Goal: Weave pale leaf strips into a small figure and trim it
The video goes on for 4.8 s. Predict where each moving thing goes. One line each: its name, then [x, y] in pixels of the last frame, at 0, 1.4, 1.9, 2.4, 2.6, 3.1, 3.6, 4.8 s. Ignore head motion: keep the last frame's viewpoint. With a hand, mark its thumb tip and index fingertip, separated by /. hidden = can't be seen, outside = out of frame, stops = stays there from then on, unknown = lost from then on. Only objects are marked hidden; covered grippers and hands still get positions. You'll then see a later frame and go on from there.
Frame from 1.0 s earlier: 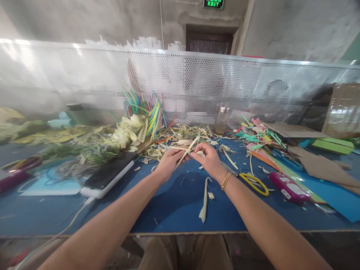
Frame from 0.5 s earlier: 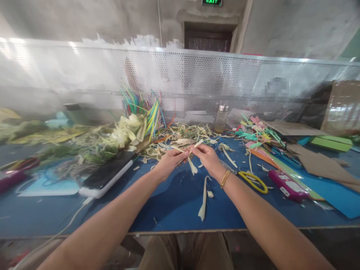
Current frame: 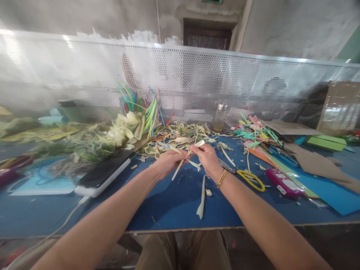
left hand: [190, 156]/[188, 157] [189, 156]/[189, 159] [184, 149]/[190, 152] [185, 148]/[188, 147] [188, 152]/[190, 154] [190, 156]/[188, 156] [189, 154]/[188, 151] [188, 152]/[189, 158]
right hand: [191, 147]/[191, 150] [190, 148]/[192, 154] [195, 143]/[198, 149] [206, 136]/[194, 146] [194, 143]/[192, 147] [193, 145]/[196, 151] [200, 139]/[196, 145] [197, 141]/[193, 145]

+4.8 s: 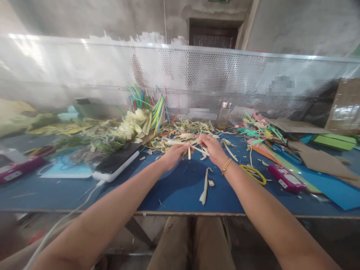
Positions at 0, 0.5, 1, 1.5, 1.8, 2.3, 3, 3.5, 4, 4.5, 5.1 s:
woven pale leaf strips: [190, 146] [190, 143] [185, 141] [190, 142] [193, 146] [201, 137] [182, 127] [179, 138] [175, 135] [178, 136] [178, 136]
left hand: [192, 145]/[193, 151] [189, 146]/[190, 147] [188, 143]/[190, 144] [191, 144]/[188, 152] [192, 149]/[190, 156] [185, 144]/[186, 144] [181, 131]/[184, 128] [183, 137]/[181, 143] [174, 131]/[177, 134] [183, 140]/[183, 136] [181, 139]/[179, 136]
right hand: [201, 135]/[197, 139] [204, 134]/[197, 140] [207, 133]/[203, 139] [195, 143]/[195, 137] [193, 148]/[192, 147] [204, 138]/[205, 137] [185, 128]/[183, 128] [183, 139]/[182, 136] [177, 142]/[178, 143] [183, 141]/[181, 143] [182, 139]/[182, 139]

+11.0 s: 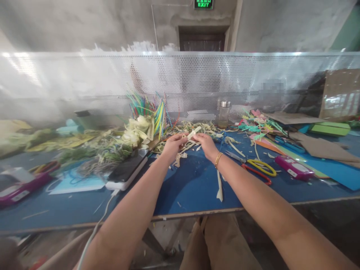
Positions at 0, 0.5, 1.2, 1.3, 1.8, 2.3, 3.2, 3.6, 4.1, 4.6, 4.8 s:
left hand: [189, 138]/[188, 134] [189, 140]/[188, 136] [188, 141]/[185, 141] stops
right hand: [194, 136]/[192, 138] [192, 137]/[191, 135] [188, 140]/[188, 142] [187, 142]/[187, 143] [190, 141]/[188, 141] [188, 139]/[189, 144] [191, 141]/[193, 146] [190, 140]/[192, 143] stops

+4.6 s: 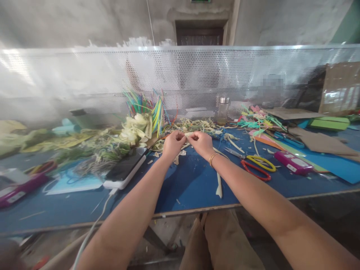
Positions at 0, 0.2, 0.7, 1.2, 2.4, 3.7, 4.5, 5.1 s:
left hand: [186, 139]/[184, 139] [187, 139]/[185, 139] [188, 140]/[186, 139] [186, 140]/[187, 139] [186, 138]/[185, 137] [195, 144]/[193, 145] [188, 137]/[190, 141] [191, 142]/[189, 141]
right hand: [188, 139]/[189, 141] [189, 138]/[190, 141] [190, 139]/[191, 142] [190, 138]/[191, 141] [189, 137]/[192, 135] [193, 134]/[197, 138] [189, 138]/[189, 137] [190, 136]/[192, 132]

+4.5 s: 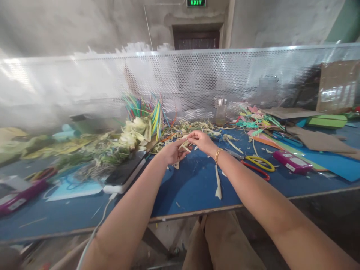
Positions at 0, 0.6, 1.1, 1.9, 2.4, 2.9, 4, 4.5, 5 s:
left hand: [187, 139]/[189, 143] [190, 145]/[187, 144] [189, 141]/[187, 142] [187, 145]/[185, 143] [187, 148]/[189, 140] [188, 140]/[186, 139] [188, 144]/[186, 136] [188, 139]/[187, 139] [191, 143]/[190, 144]
right hand: [188, 140]/[188, 139] [189, 138]/[191, 135] [187, 138]/[189, 143] [189, 142]/[191, 143] [190, 136]/[192, 137] [188, 139]/[189, 138] [196, 129]/[197, 133] [191, 132]/[190, 138] [190, 135]/[192, 137]

